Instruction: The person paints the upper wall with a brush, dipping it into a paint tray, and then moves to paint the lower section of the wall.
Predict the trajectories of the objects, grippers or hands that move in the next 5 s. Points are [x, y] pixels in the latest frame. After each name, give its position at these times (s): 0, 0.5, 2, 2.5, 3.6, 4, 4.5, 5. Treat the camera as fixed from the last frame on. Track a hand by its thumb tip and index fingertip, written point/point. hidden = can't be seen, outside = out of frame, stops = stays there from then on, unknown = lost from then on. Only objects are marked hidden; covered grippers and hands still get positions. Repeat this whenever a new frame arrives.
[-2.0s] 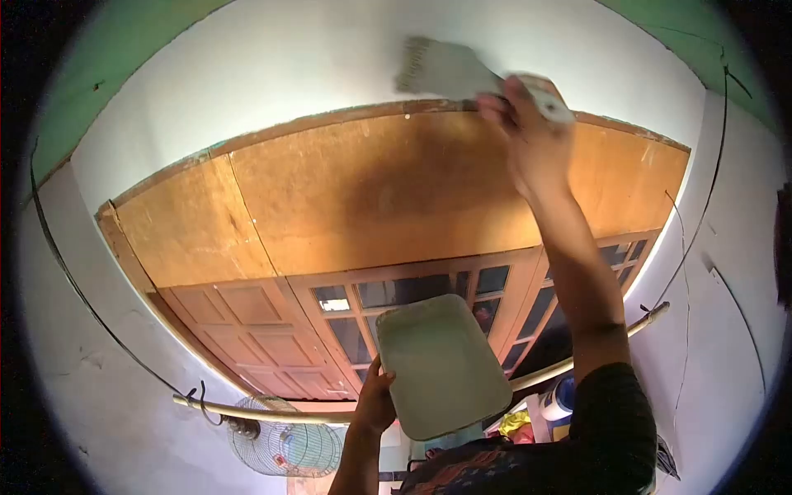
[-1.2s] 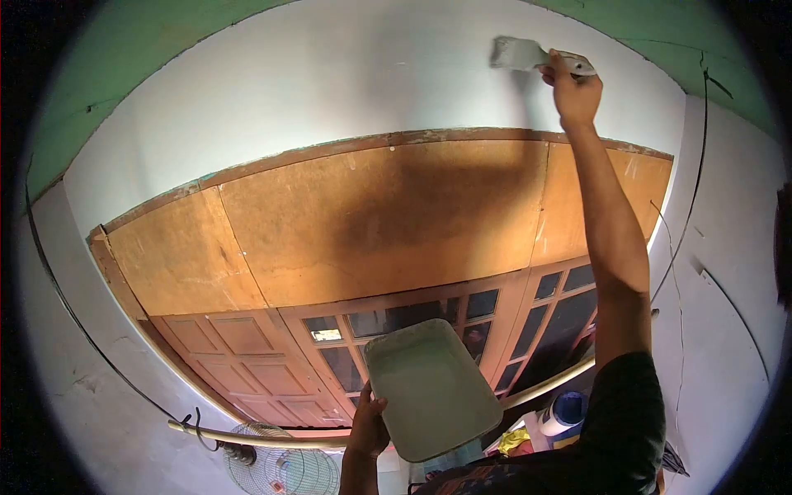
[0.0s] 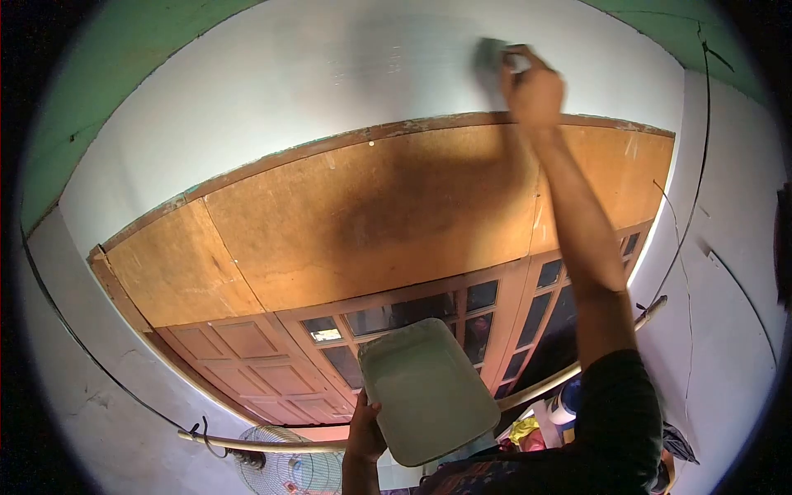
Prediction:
wide paint brush: [510, 59] [298, 92] [467, 57] [542, 37] [562, 13] [295, 12] outside outside
right hand: [505, 62]/[508, 50] [291, 101]/[296, 92] [474, 49]/[474, 52] [534, 36]/[544, 29] [545, 8]/[553, 5] [295, 28]/[299, 15] outside outside

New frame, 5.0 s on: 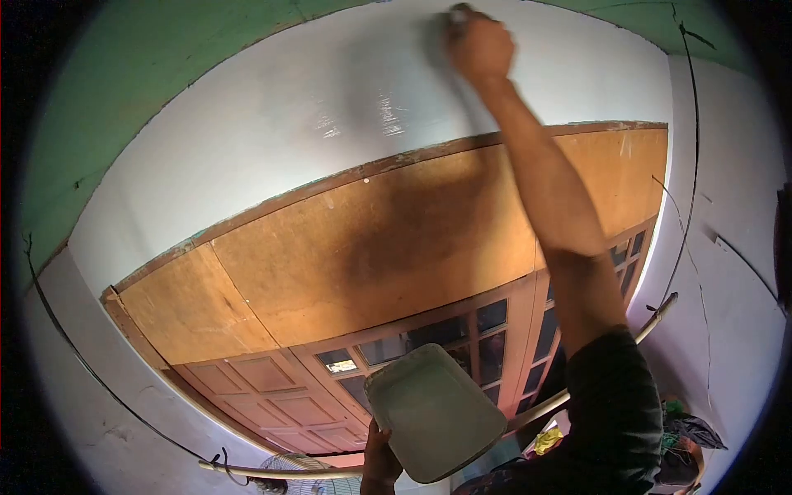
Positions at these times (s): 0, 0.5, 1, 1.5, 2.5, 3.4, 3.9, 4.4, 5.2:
wide paint brush: [458, 16] [269, 74] [542, 49] [285, 129] [295, 96] [442, 71] [329, 105] [549, 81] [543, 109]
right hand: [448, 23]/[455, 13] [261, 83]/[270, 72] [536, 46]/[542, 42] [280, 137]/[284, 124] [303, 83]/[312, 79] [436, 74]/[440, 59] [327, 100]/[336, 94] [564, 79]/[565, 78] [556, 105]/[556, 104]

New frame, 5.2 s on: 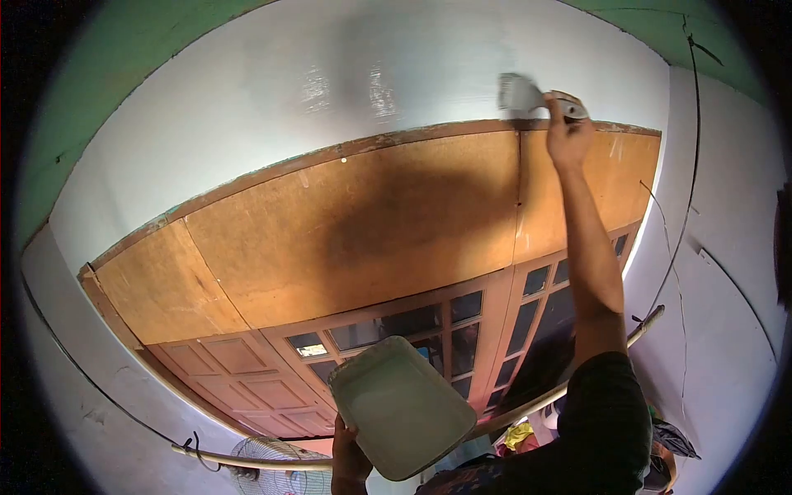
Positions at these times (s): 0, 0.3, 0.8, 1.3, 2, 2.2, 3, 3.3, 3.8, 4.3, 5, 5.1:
wide paint brush: [535, 99] [541, 97] [320, 120] [572, 88] [424, 61] [536, 58] [397, 58] [540, 39] [450, 266] [402, 397] [420, 402] [421, 400]
right hand: [549, 96]/[549, 96] [544, 111]/[547, 97] [329, 119]/[333, 114] [580, 86]/[581, 84] [438, 61]/[441, 59] [549, 55]/[549, 57] [407, 55]/[410, 49] [547, 34]/[550, 36] [481, 253]/[481, 242] [404, 409]/[405, 396] [423, 402]/[426, 393] [423, 403]/[426, 394]

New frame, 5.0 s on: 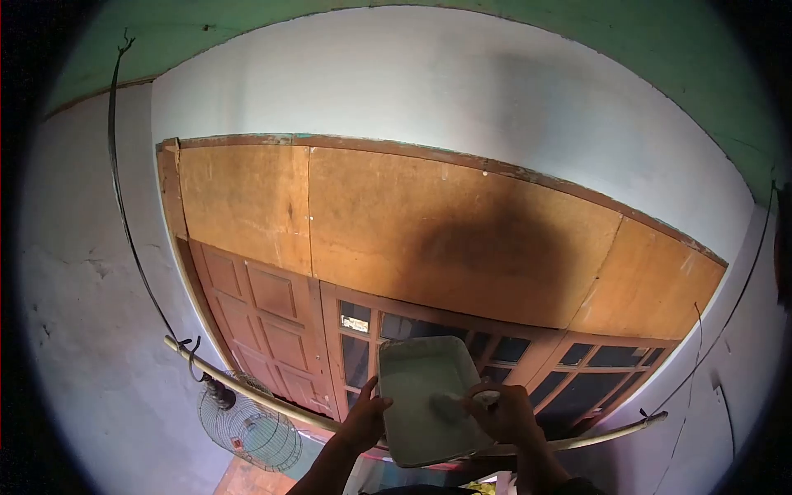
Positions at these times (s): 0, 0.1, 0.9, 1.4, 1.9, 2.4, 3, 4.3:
wide paint brush: [460, 402] [462, 400] [460, 412] [448, 403] [460, 394] [458, 403] [478, 400] [457, 399]
right hand: [464, 403]/[469, 397] [464, 403]/[468, 397] [465, 412]/[470, 404] [452, 406]/[458, 400] [460, 397]/[464, 392] [458, 409]/[462, 403] [483, 395]/[484, 393] [460, 409]/[472, 399]

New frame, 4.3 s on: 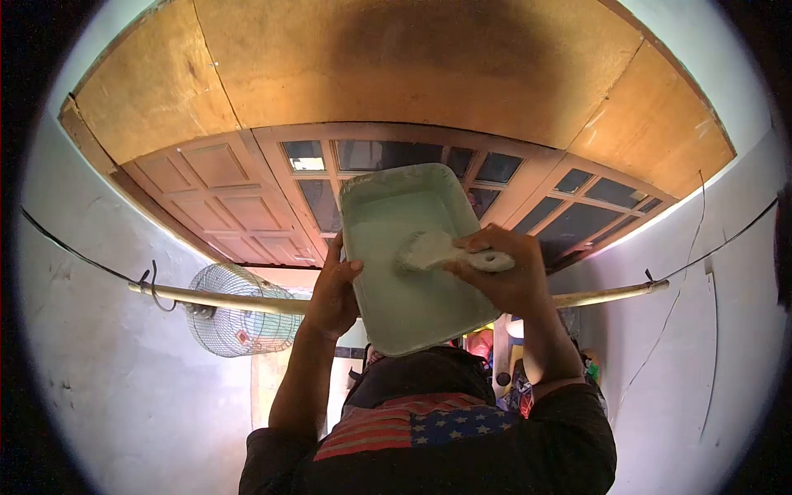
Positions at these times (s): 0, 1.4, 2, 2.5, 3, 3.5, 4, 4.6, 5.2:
wide paint brush: [448, 252] [479, 235] [483, 234] [492, 245] [489, 262] [482, 252] [489, 241] [491, 222] [458, 222]
right hand: [454, 267]/[469, 251] [541, 218]/[528, 226] [524, 240]/[529, 239] [535, 228]/[533, 244] [543, 234]/[519, 242] [530, 240]/[530, 246] [546, 223]/[531, 229] [550, 222]/[549, 220] [474, 200]/[483, 203]

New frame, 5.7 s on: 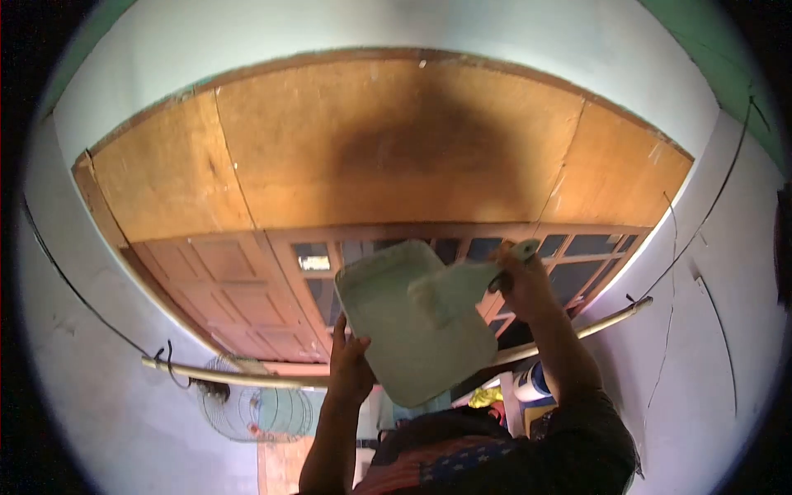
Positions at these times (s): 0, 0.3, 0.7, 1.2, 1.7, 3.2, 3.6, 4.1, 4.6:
wide paint brush: [464, 283] [477, 248] [491, 106] outside outside outside outside [541, 17] outside
right hand: [501, 247]/[491, 254] [514, 219]/[494, 226] [553, 117]/[539, 115] outside outside outside outside [553, 15]/[547, 19] outside

